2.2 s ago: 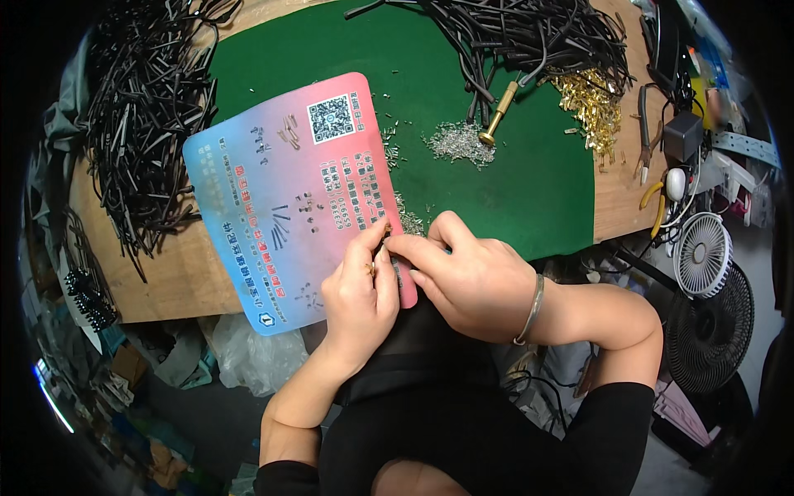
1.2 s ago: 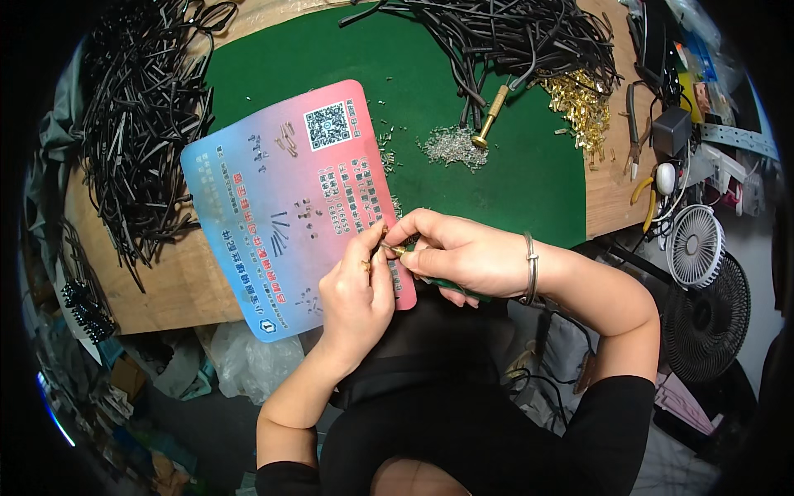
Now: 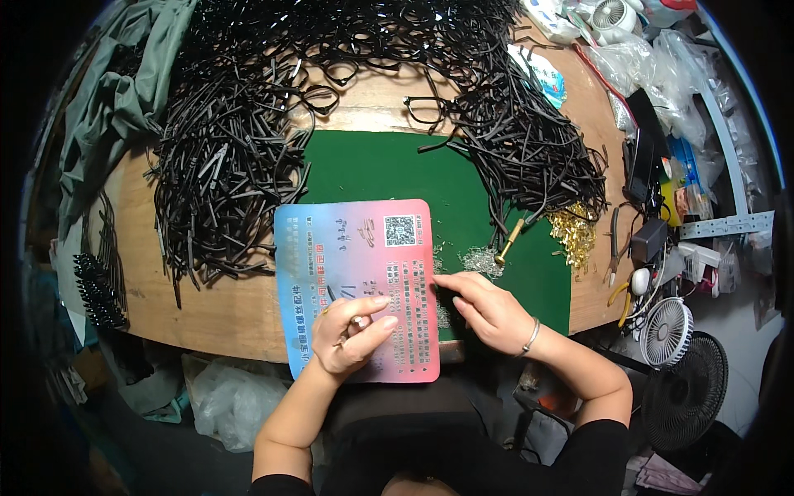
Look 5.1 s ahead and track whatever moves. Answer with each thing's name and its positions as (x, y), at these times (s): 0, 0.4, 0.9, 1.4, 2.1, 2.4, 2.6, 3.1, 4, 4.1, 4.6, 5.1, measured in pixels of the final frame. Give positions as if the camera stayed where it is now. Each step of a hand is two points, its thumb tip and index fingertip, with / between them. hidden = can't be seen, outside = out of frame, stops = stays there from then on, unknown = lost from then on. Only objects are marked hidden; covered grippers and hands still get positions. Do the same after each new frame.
green-handled screwdriver with brass tip: hidden hidden hidden hidden (417, 158) (426, 159) (433, 170) (482, 177) (456, 354) (456, 357) (475, 321) (488, 321)
black eyeglass frame front: (444, 110) (444, 110) (446, 106) (406, 157) (415, 170) (417, 169) (422, 173) (432, 168) (428, 354) (432, 351) (426, 357) (412, 365)
black eyeglass frame front: hidden hidden hidden hidden (390, 209) (392, 208) (378, 213) (411, 167) (402, 222) stops
black eyeglass temple arm: hidden hidden (428, 328) (376, 284) (370, 330) (368, 351) (367, 364) (343, 315) (328, 305) (333, 306) (364, 329) (368, 344)
black eyeglass temple arm: hidden hidden (381, 351) (378, 339) (371, 331) (376, 326) (362, 332) (365, 323) (376, 331) (380, 325) (387, 324) (391, 333)
left hand: (387, 318)/(396, 317) (310, 290)/(315, 259) (399, 319)/(397, 300) (377, 307)/(378, 304) (381, 308)/(382, 296) (390, 312)/(393, 293) (388, 314)/(391, 297) (384, 305)/(381, 297) (391, 305)/(387, 300) (393, 306)/(390, 300) (398, 310)/(399, 303) (397, 317)/(406, 309)
right hand: (459, 301)/(438, 276) (436, 205)/(439, 172) (429, 122)/(430, 114) (396, 169)/(408, 159) (421, 173)/(425, 172) (431, 160)/(429, 155) (443, 173)/(445, 166) (474, 179)/(492, 179) (443, 364)/(453, 358) (442, 366)/(452, 356) (460, 341)/(458, 307) (477, 334)/(465, 310)

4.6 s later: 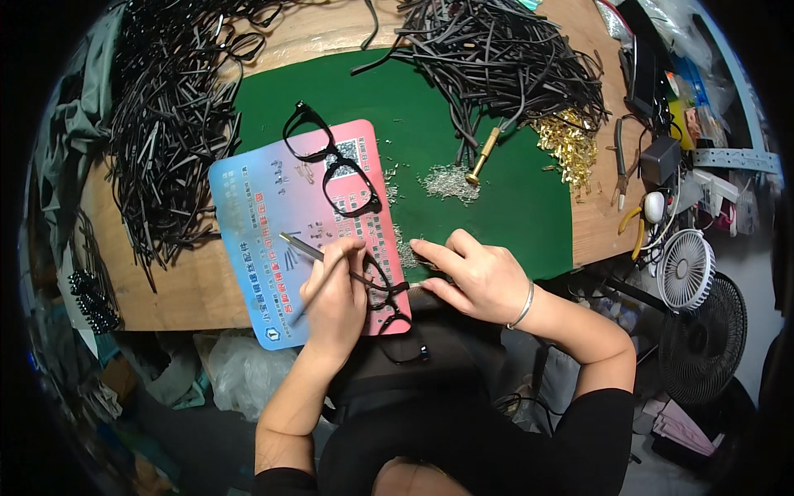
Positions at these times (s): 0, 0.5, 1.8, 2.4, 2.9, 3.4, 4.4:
green-handled screwdriver with brass tip: (449, 258) (467, 257) hidden (421, 254) (420, 252) (432, 237) (472, 249)
black eyeglass frame front: (392, 306) (378, 317) (368, 326) (373, 320) (376, 320) (370, 266) (362, 268)
black eyeglass temple arm: (323, 281) (329, 298) (310, 248) (318, 246) (321, 242) (307, 225) (296, 222)
black eyeglass temple arm: (346, 272) (352, 281) (350, 273) (352, 272) (354, 271) (340, 240) (295, 315)
left hand: (357, 254)/(357, 246) (357, 262)/(366, 251) (359, 256)/(368, 248) (361, 256)/(368, 249) (367, 255)/(370, 249) (347, 219)/(348, 197) (310, 263)/(311, 254)
right hand: (435, 283)/(425, 243) (456, 273)/(435, 245) (415, 284)/(389, 260) (417, 273)/(388, 249) (416, 271)/(395, 250) (414, 243)/(414, 233) (457, 266)/(440, 239)

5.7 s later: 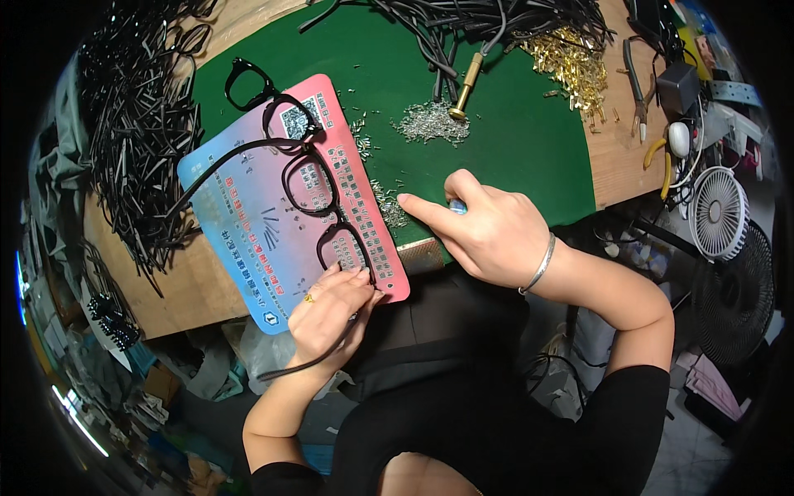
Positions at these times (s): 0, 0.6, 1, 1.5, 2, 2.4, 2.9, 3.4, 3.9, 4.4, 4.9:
green-handled screwdriver with brass tip: (458, 207) (447, 240) (424, 262) (416, 271) (410, 261) (433, 251) (431, 220) (441, 217) (447, 216) (496, 189) (576, 97)
black eyeglass frame front: (335, 216) (336, 217) (340, 217) (339, 216) (341, 214) (353, 210) (222, 303) stops
black eyeglass temple arm: (231, 154) (236, 151) (234, 164) (234, 162) (242, 161) (259, 137) (237, 224) (232, 220) stops
black eyeglass temple arm: (328, 352) (321, 346) (338, 357) (341, 356) (351, 354) (348, 345) (171, 280) hidden hidden hidden (174, 274)
black eyeglass temple arm: hidden hidden hidden hidden hidden hidden hidden hidden hidden (67, 217) (349, 261)
left hand: (375, 294)/(368, 290) (373, 286)/(363, 281) (377, 286)/(366, 284) (371, 284)/(365, 284) (374, 283)/(365, 288) (382, 280)/(374, 284) (269, 285)/(261, 288) (188, 216)/(180, 213) (157, 166)/(158, 163) (70, 225)/(69, 215) (351, 264)/(341, 226)
right hand: (445, 228)/(412, 200) (441, 267)/(403, 253) (425, 284)/(386, 278) (420, 283)/(384, 274) (420, 277)/(376, 260) (434, 276)/(403, 249) (429, 237)/(413, 207) (434, 230)/(422, 207) (434, 228)/(423, 204) (487, 200)/(492, 187) (551, 96)/(562, 99)

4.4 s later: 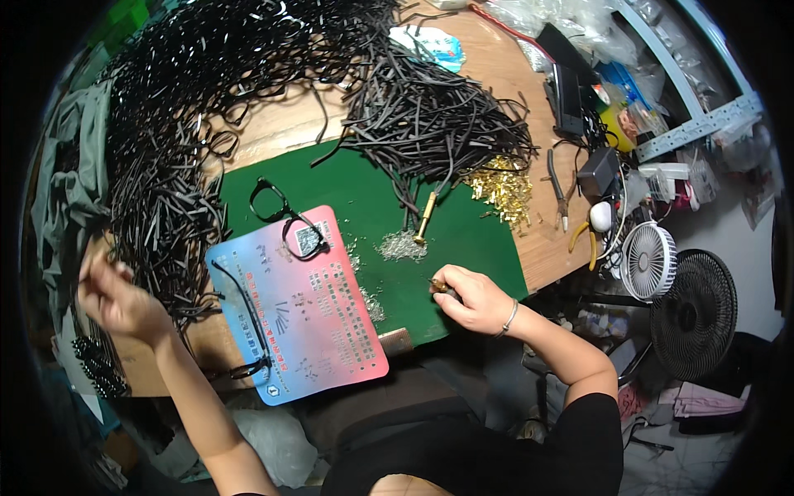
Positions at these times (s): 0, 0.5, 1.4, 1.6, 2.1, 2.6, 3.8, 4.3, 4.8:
green-handled screwdriver with brass tip: (444, 289) (502, 209) (418, 317) (412, 308) (407, 313) (426, 281) hidden (376, 332) (392, 328)
black eyeglass temple arm: (102, 254) (342, 343) (381, 391) (383, 368) (380, 353) (356, 340) (343, 335) stops
left hand: (105, 263)/(103, 254) (343, 344)/(335, 318) (385, 352)/(393, 332) (383, 352)/(394, 337) (374, 351)/(381, 330) (358, 336)/(359, 316) (346, 334)/(347, 317) stops
right hand: (438, 297)/(441, 288) (483, 213)/(493, 213) (383, 326)/(384, 320) (383, 327)/(380, 320) (391, 331)/(389, 300) (424, 299)/(416, 265) (419, 297)/(399, 273) (382, 342)/(362, 326) (387, 344)/(366, 324)

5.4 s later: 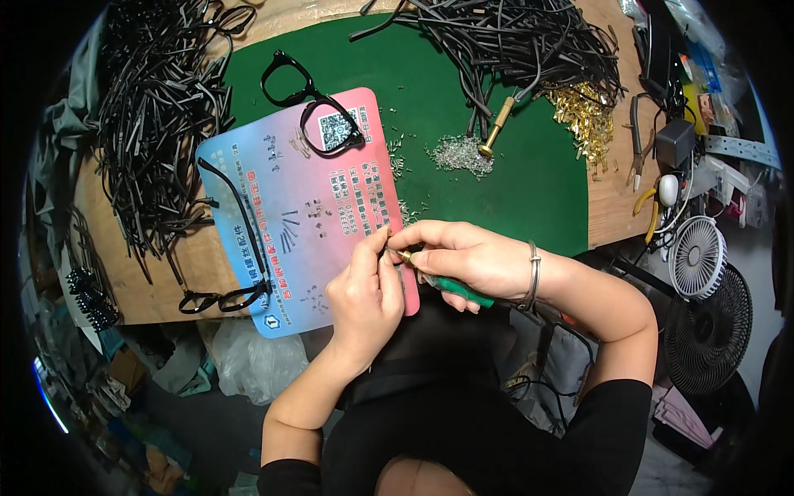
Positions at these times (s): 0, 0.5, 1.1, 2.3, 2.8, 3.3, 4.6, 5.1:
green-handled screwdriver with brass tip: (452, 284) (421, 258) (453, 241) (578, 149) (572, 148) (492, 259) (502, 206) (497, 209)
black eyeglass temple arm: hidden hidden hidden (357, 309) (397, 318) (397, 341) (384, 256) (381, 255)
left hand: (381, 253)/(383, 228) (382, 250)/(386, 227) (384, 28)/(369, 19) (329, 250)/(341, 223) (398, 253)/(408, 232) (431, 295)/(444, 277) (389, 253)/(397, 224) (390, 249)/(397, 223)
right hand: (415, 257)/(394, 253) (408, 262)/(391, 240) (445, 252)/(432, 225) (558, 143)/(561, 143) (544, 148)/(552, 152) (467, 277)/(467, 265) (478, 224)/(472, 189) (478, 225)/(468, 185)

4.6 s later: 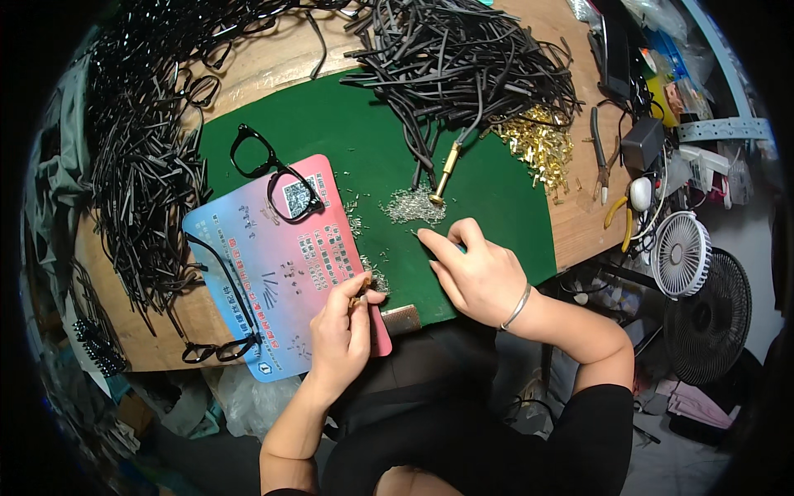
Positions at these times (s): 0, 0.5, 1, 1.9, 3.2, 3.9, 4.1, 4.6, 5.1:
green-handled screwdriver with brass tip: (460, 247) (457, 249) (453, 241) (422, 322) (295, 144) (412, 321) (404, 324) (424, 302) (445, 277)
black eyeglass frame front: (275, 169) (275, 169) (275, 169) (275, 169) (275, 166) (375, 315) (376, 318) (374, 329) (358, 342)
black eyeglass temple arm: hidden hidden hidden hidden (335, 386) (251, 261) (233, 297) (290, 320) (305, 346)
black eyeglass temple arm: (355, 304) (353, 303) (341, 306) (355, 305) (352, 381) (313, 330) (313, 357) (351, 346) (364, 364)
left hand: (360, 301)/(364, 274) (360, 297)/(365, 273) (353, 302)/(356, 278) (354, 303)/(355, 274) (311, 353)/(327, 296) (286, 271)/(286, 262) (303, 282)/(306, 276) (334, 280)/(336, 271) (331, 301)/(336, 289)
right hand: (440, 266)/(430, 234) (442, 266)/(426, 231) (441, 266)/(423, 232) (386, 304)/(369, 295) (306, 168)/(319, 155) (406, 324)/(405, 311) (400, 330)/(397, 310) (401, 301)/(388, 260) (439, 294)/(431, 253)

